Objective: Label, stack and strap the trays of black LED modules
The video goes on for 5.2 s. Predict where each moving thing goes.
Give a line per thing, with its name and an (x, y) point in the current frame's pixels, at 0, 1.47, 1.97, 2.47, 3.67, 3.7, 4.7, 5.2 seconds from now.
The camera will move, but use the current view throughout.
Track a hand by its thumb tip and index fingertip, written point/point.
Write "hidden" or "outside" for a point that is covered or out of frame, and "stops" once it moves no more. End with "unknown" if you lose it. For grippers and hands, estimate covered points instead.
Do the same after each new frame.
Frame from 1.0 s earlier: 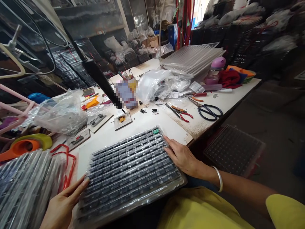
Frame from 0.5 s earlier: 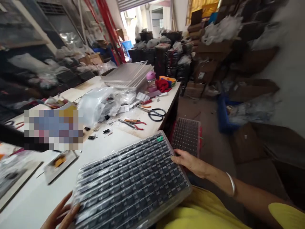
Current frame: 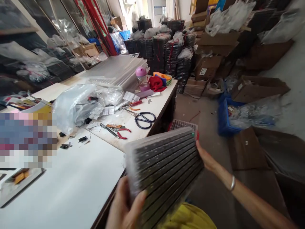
tray of black LED modules with green label: (164, 175) (183, 140) hidden hidden hidden hidden hidden hidden
right hand: (196, 141)/(185, 145) (193, 122)/(193, 123) unknown

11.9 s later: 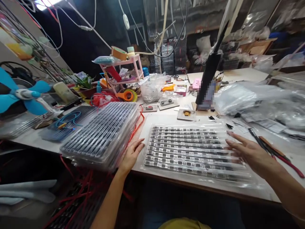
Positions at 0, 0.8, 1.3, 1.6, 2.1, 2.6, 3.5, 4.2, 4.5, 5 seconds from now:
tray of black LED modules: (191, 150) (184, 146) (192, 174) (193, 174) (190, 141) (191, 151) (192, 148) (188, 149) stops
clear ribbed plastic tray cover: hidden hidden hidden hidden (184, 139) (187, 152) (133, 104) (113, 121) stops
clear ribbed plastic tray cover: (191, 149) (182, 146) (190, 173) (192, 173) hidden hidden hidden hidden hidden hidden
left hand: (143, 143)/(145, 139) (153, 147)/(150, 135) (144, 173)/(150, 161) (142, 166)/(147, 156) (149, 123)/(149, 128) (152, 144)/(149, 137) (128, 140)/(118, 131) (149, 152)/(145, 138) (159, 170)/(151, 144) (157, 168)/(149, 144)
right hand: (228, 139)/(224, 131) (223, 144)/(211, 136) (261, 194)/(236, 170) (256, 186)/(239, 171) (226, 125)/(229, 135) (226, 153)/(226, 145) (255, 156)/(252, 138) (236, 158)/(231, 149) (232, 159)/(229, 150) (229, 182)/(232, 157)

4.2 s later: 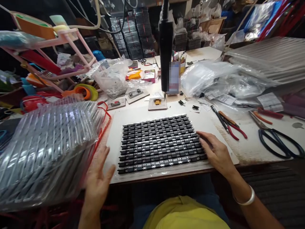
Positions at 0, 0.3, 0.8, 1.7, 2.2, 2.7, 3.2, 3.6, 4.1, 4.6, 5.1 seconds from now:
left hand: (115, 163)/(108, 148) (133, 176)/(117, 152) (131, 175)/(116, 152) (130, 172)/(115, 153) (132, 173)/(118, 151) (133, 171)/(118, 149) (132, 169)/(119, 148) (134, 170)/(121, 149) (134, 169)/(121, 148) (134, 166)/(116, 147) (134, 168)/(117, 149)
right hand: (202, 140)/(198, 133) (199, 142)/(197, 133) (199, 164)/(199, 141) (197, 160)/(199, 138) (198, 160)/(199, 139) (198, 159)/(201, 138) (197, 159)/(204, 137) (197, 160)/(205, 137) (198, 160)/(205, 137) stops

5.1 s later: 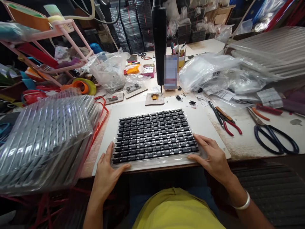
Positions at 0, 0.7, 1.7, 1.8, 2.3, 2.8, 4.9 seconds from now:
tray of black LED modules: (153, 135) (154, 139) (154, 139) (154, 139) (154, 139) (152, 141) (133, 142)
clear ribbed plastic tray cover: (50, 130) (50, 130) (155, 114) (151, 130) (157, 139) (152, 140) hidden
left hand: (128, 161)/(111, 142) (105, 147)/(103, 138) (72, 157)/(76, 147) (89, 152)/(91, 144) (106, 150)/(107, 141) (118, 139)/(119, 130) (86, 133)/(89, 126)
right hand: (190, 153)/(195, 133) (193, 135)/(192, 126) unknown

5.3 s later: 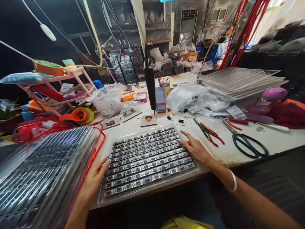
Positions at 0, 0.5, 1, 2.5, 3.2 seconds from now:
tray of black LED modules: (148, 160) (147, 161) (148, 160) (151, 157) (155, 151)
clear ribbed plastic tray cover: (148, 160) (147, 161) (148, 159) hidden (232, 128)
left hand: (111, 159)/(112, 154) (109, 162)/(110, 157) (106, 168)/(105, 158) (115, 169)/(112, 159) (168, 148)/(170, 149)
right hand: (180, 139)/(179, 131) (176, 135)/(177, 138) (181, 140)/(178, 134) unknown

